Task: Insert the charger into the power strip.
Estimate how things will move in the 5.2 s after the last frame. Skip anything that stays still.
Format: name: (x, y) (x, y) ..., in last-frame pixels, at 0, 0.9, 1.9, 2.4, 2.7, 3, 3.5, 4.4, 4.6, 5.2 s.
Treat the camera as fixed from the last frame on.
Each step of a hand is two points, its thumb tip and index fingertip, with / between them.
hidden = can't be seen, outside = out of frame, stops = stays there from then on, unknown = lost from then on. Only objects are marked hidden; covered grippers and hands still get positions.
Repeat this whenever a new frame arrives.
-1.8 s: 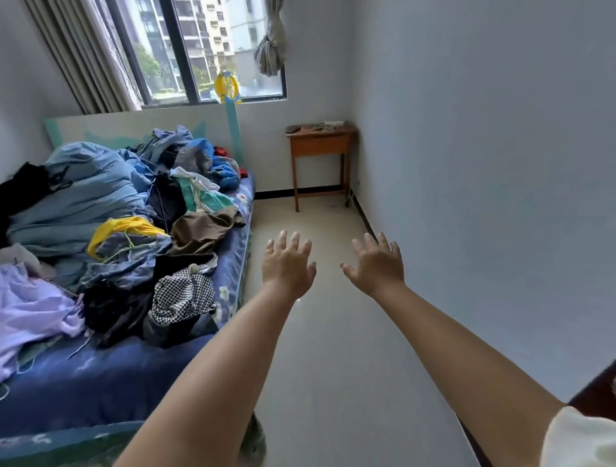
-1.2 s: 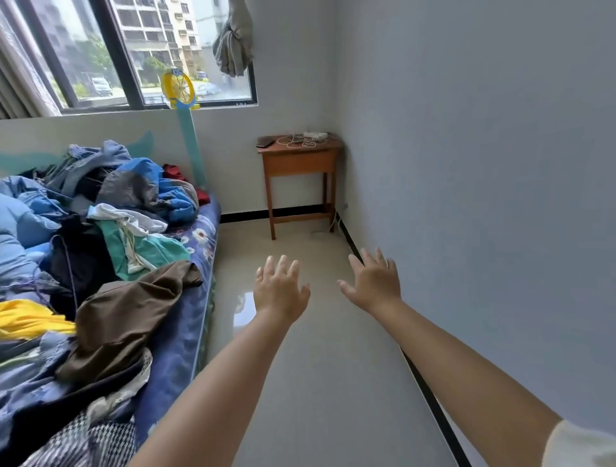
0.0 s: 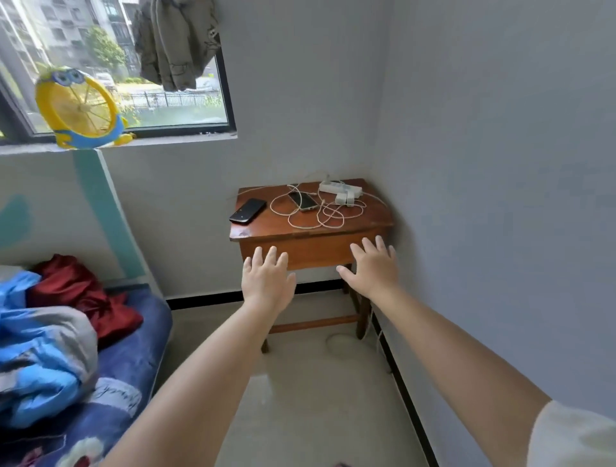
narrow white charger: (350, 199) (350, 199) (351, 201) (351, 196) (350, 185) (340, 172) (336, 171) (336, 175) stops
left hand: (294, 268)/(284, 246) (307, 178)/(307, 173) (331, 180)/(332, 183) (323, 181)/(325, 183) (324, 176)/(326, 177) (330, 168)/(327, 170) (321, 170)/(324, 163) (324, 175)/(326, 172) (323, 176)/(326, 171) (317, 178)/(320, 173)
right hand: (339, 265)/(352, 242) (339, 191)/(347, 187) (345, 197)/(347, 198) (348, 197)/(345, 194) (348, 190)/(348, 184) (338, 176)/(339, 172) (336, 173)/(337, 171) (336, 176)/(338, 174) stops

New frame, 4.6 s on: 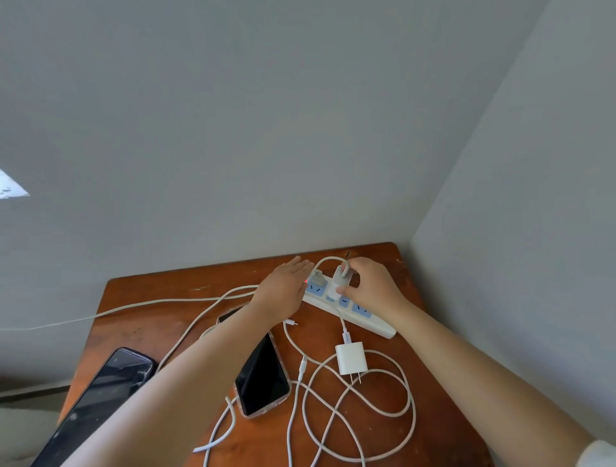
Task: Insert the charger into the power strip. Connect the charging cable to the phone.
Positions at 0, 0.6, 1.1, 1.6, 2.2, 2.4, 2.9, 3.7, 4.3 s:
long white charging cable: (339, 412) (339, 412) (339, 412) (339, 412) (339, 412) (339, 412) (339, 412) (327, 449) (322, 460)
left hand: (306, 277)/(312, 253) (289, 284)/(297, 260) (289, 284)/(296, 258) (298, 279)/(314, 248) (294, 287)/(314, 261) (295, 287)/(311, 257) (241, 333)/(251, 298) (212, 398)/(224, 360) (157, 388)/(158, 338)
right hand: (337, 284)/(341, 268) (330, 289)/(335, 263) (328, 289)/(331, 261) (328, 291)/(333, 264) (329, 293)/(334, 267) (329, 294)/(335, 268) (331, 298)/(336, 274) (357, 431)/(358, 419) (293, 389)/(302, 374)

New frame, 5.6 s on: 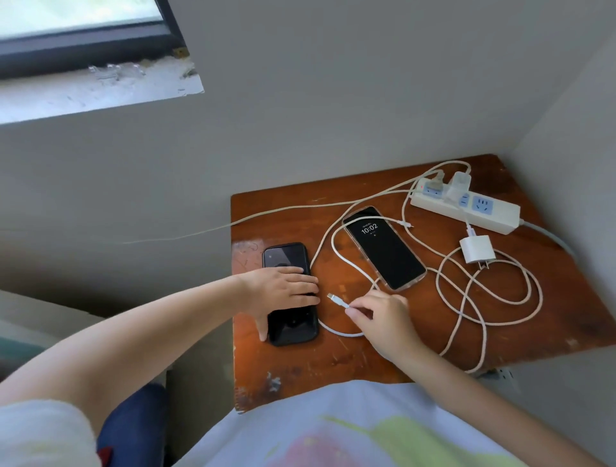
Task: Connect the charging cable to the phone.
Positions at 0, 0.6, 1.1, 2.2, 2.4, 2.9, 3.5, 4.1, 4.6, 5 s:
phone in black case: (290, 294) (289, 303) (290, 302) (293, 303) (294, 306) (295, 309) (298, 297) (290, 281) (286, 287) (285, 285)
left hand: (280, 337)/(325, 293) (322, 337)/(330, 279) (320, 343)/(314, 293) (326, 342)/(316, 299) (320, 350)/(314, 299) (326, 343)/(330, 284) (322, 335)/(338, 278) (286, 312)/(329, 286) (283, 306)/(321, 297) (333, 314)/(342, 283)
right hand: (345, 302)/(346, 298) (353, 349)/(355, 339) (359, 338)/(357, 332) (360, 326)/(356, 327) (363, 319)/(359, 325) (358, 329)/(355, 330) (354, 342)/(353, 334) (360, 342)/(357, 321) (360, 323)/(365, 316) (386, 318)/(377, 308)

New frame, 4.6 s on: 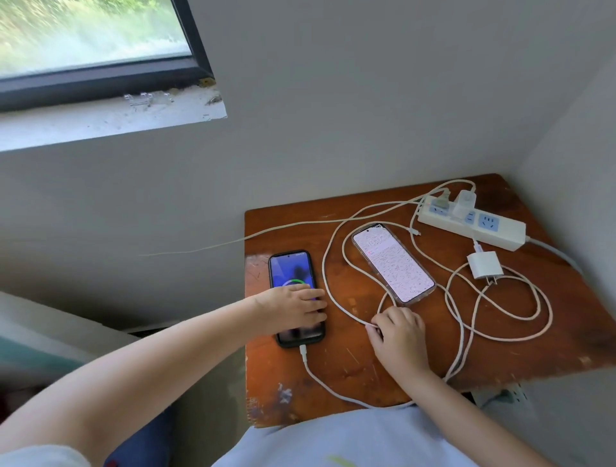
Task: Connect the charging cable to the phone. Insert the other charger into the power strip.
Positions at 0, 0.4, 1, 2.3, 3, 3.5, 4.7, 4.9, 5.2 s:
square white charger: (484, 265) (484, 265) (484, 265) (490, 262) (510, 206) (505, 205) (498, 207) stops
left hand: (294, 317)/(331, 310) (343, 326)/(352, 296) (385, 320)/(375, 288) (408, 277)/(369, 251) (415, 282)/(378, 259) (432, 279)/(383, 257) (413, 281)/(380, 262) stops
right hand: (369, 336)/(374, 329) (395, 330)/(386, 321) (415, 335)/(408, 333) (478, 261)/(484, 245) (500, 204)/(502, 187) (501, 201)/(508, 191) (488, 241)/(488, 201) (499, 220)/(494, 204) (486, 239)/(495, 195)

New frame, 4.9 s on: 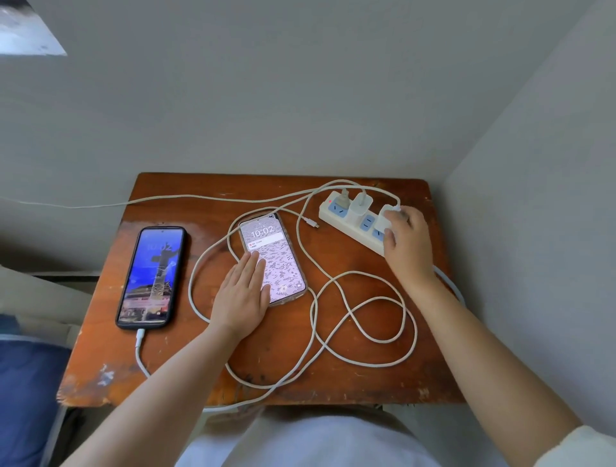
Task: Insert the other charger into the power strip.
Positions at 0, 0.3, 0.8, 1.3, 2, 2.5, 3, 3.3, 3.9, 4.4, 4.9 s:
left hand: (270, 283)/(258, 255) (270, 282)/(259, 254) (269, 283)/(258, 258) (270, 285)/(259, 255) (269, 285)/(258, 255) (269, 283)/(259, 253) (271, 278)/(259, 254) (270, 282)/(260, 253) (267, 280)/(260, 251) (267, 278)/(260, 250) (249, 289)/(251, 257)
right hand: (387, 233)/(389, 213) (373, 250)/(390, 203) (369, 250)/(390, 205) (369, 249)/(390, 205) (368, 244)/(390, 202) (369, 245)/(389, 204) (373, 245)/(389, 204) (368, 242)/(388, 204) (371, 243)/(383, 204) (346, 302)/(338, 290) (296, 234)/(298, 223)

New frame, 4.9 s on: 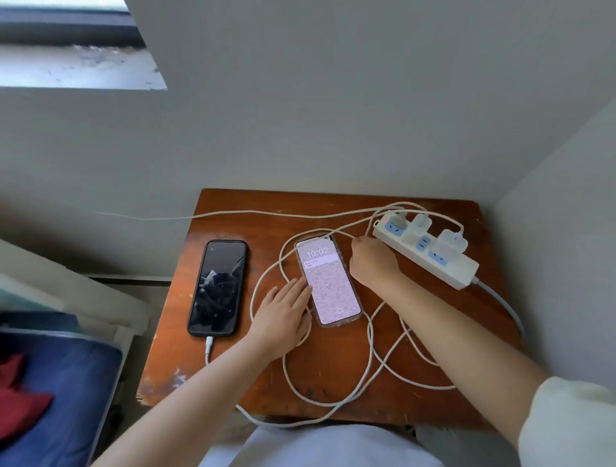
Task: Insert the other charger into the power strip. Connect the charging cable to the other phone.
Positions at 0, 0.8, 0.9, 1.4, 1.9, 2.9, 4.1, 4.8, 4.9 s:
phone in clear case: (328, 280) (328, 280) (328, 280) (328, 280) (326, 282) (321, 281) (306, 286) (302, 293) (304, 293)
white charging cable: (254, 299) (254, 299) (273, 279) (258, 273) (242, 343) (249, 354) (249, 356) stops
left hand: (312, 306)/(312, 274) (269, 300)/(279, 281) (270, 289)/(279, 270) (254, 252)/(266, 229) (331, 286)/(344, 272) (320, 315)/(358, 266) (299, 326)/(327, 268) (298, 339)/(324, 282) (298, 338)/(326, 281)
right hand: (355, 254)/(354, 243) (359, 259)/(363, 249) (350, 252)/(354, 238) (350, 241)/(348, 230) (428, 308)/(429, 309) (373, 338)/(371, 334) (358, 337)/(354, 336) (349, 353)/(345, 355) (346, 347)/(344, 348)

